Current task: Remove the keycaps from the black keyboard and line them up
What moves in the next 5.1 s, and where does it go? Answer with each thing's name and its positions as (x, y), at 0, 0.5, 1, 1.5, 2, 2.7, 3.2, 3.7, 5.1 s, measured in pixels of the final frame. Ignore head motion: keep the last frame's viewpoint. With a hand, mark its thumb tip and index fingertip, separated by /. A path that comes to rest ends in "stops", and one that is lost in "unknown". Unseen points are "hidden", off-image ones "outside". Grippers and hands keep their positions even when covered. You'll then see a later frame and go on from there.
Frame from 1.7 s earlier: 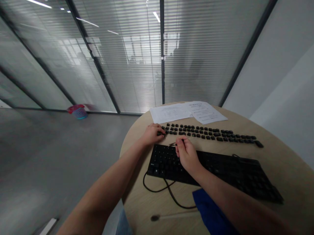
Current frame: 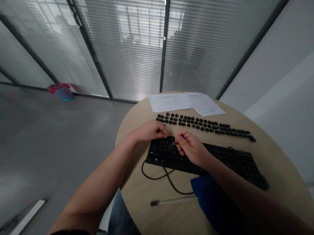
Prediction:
wire keycap puller: (177, 141) (172, 145) (173, 147) (173, 146) (171, 145) (172, 146) (169, 144) (174, 140) (209, 119)
black keycap: hidden hidden hidden hidden hidden hidden hidden (165, 147) (169, 126)
left hand: (167, 136)/(168, 138) (161, 150)/(166, 149) (162, 151)/(165, 150) (163, 152)/(165, 149) (162, 152)/(164, 151) (164, 151)/(165, 151) (162, 151)/(165, 151) (165, 151)/(167, 149) (166, 128)/(167, 127)
right hand: (175, 136)/(177, 142) (169, 141)/(171, 147) (169, 146)/(169, 149) (170, 145)/(170, 149) (168, 145)/(169, 148) (169, 147)/(170, 149) (165, 145)/(168, 147) (175, 136)/(177, 139) (216, 112)/(210, 120)

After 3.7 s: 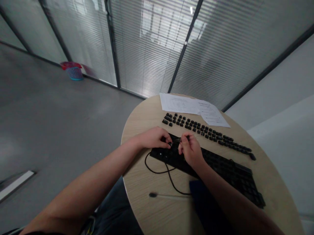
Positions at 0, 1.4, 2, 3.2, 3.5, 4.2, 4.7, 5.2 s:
wire keycap puller: (181, 139) (222, 125) (221, 125) (180, 147) (188, 143) (184, 143) (180, 147) (188, 143)
black keycap: (171, 144) (175, 126) stops
left hand: (169, 147)/(171, 146) (172, 127)/(172, 126) (173, 118)/(174, 117) (174, 142)/(177, 144) (174, 142)/(178, 142) stops
right hand: (183, 135)/(183, 139) (231, 120)/(222, 126) (232, 120)/(223, 127) (177, 149)/(178, 151) (190, 140)/(188, 144) (183, 141)/(182, 145) (177, 149)/(179, 151) (189, 141)/(188, 144)

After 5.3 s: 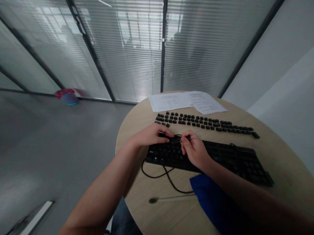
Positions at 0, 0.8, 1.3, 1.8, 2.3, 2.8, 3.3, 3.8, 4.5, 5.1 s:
wire keycap puller: (181, 139) (192, 131) (203, 124) (189, 136) (179, 142) (186, 139) (189, 134) (207, 118) (208, 117) (187, 141)
black keycap: (171, 140) (173, 124) (171, 125) (172, 125) stops
black keycap: hidden hidden hidden hidden hidden hidden (181, 136) (180, 123) (177, 125) (178, 125)
left hand: (168, 142)/(174, 139) (170, 127)/(172, 126) (169, 127)/(171, 125) (170, 134)/(174, 135) (170, 144)/(173, 146) (170, 144)/(173, 145) (179, 139)/(180, 138) (178, 124)/(179, 124) (175, 126)/(176, 125) (176, 142)/(178, 144)
right hand: (180, 137)/(181, 141) (190, 128)/(189, 133) (205, 117)/(202, 124) (188, 130)/(189, 136) (175, 146)/(178, 148) (185, 138)/(185, 142) (186, 132)/(186, 136) (203, 115)/(202, 119) (206, 113)/(206, 118) (183, 139)/(185, 143)

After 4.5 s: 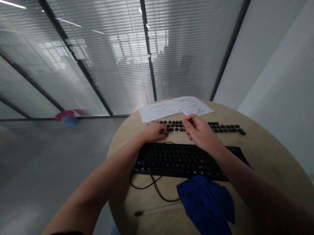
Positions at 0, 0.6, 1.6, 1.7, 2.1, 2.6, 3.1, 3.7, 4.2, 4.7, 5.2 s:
wire keycap puller: (185, 125) (172, 149) (175, 148) (176, 146) (178, 144) (197, 125) (196, 126) (178, 147) (174, 153) (180, 150) (179, 149)
black keycap: hidden hidden hidden hidden (169, 148) (171, 134) stops
left hand: (164, 135)/(165, 134) (164, 152)/(167, 153) (164, 151)/(166, 152) (165, 149)/(167, 149) (168, 150)/(170, 148) (171, 135)/(173, 135) (169, 135)/(169, 134) (168, 152)/(170, 153) stops
right hand: (182, 121)/(185, 126) (167, 148)/(171, 151) (174, 145)/(176, 150) (174, 145)/(177, 149) (174, 142)/(177, 146) (195, 118)/(195, 126) (195, 119)/(194, 125) (172, 149)/(174, 152) (171, 157)/(175, 159) (174, 150)/(177, 153) (173, 152)/(176, 154)

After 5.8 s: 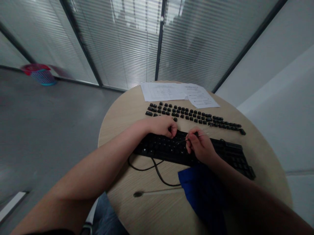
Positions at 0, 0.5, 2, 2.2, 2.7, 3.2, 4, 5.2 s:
wire keycap puller: (188, 138) (193, 132) (200, 139) (195, 137) (187, 143) (194, 138) (185, 144) (202, 136)
black keycap: hidden (182, 133) (180, 119) stops
left hand: (170, 137)/(173, 138) (179, 136)/(180, 135) (179, 132)/(179, 133) (178, 135)/(179, 136) (178, 135)/(180, 137) (179, 136)/(179, 136) (176, 137)/(179, 138) (187, 138)/(189, 137)
right hand: (185, 137)/(186, 142) (189, 131)/(189, 135) (197, 138)/(198, 143) (188, 137)/(189, 141) (182, 145)/(185, 148) (193, 135)/(193, 140) (181, 146)/(183, 148) (198, 135)/(198, 139)

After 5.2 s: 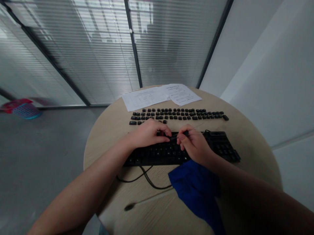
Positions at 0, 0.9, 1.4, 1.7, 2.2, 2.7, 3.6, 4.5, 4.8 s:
wire keycap puller: (181, 135) (198, 125) (207, 122) (205, 123) (201, 126) (183, 134) (182, 137) (179, 142) (184, 139)
black keycap: (171, 138) (175, 111) (167, 106) (171, 121) stops
left hand: (168, 140)/(171, 139) (172, 111)/(173, 112) (167, 107)/(166, 108) (170, 121)/(171, 122) (168, 122)/(168, 123) (170, 134)/(170, 137) (171, 137)/(168, 138) stops
right hand: (177, 135)/(179, 139) (194, 123)/(197, 126) (203, 124)/(204, 126) (201, 125)/(202, 127) (195, 127)/(198, 130) (177, 138)/(179, 142) (174, 141)/(177, 144) (174, 147)/(177, 149) (179, 138)/(181, 143)

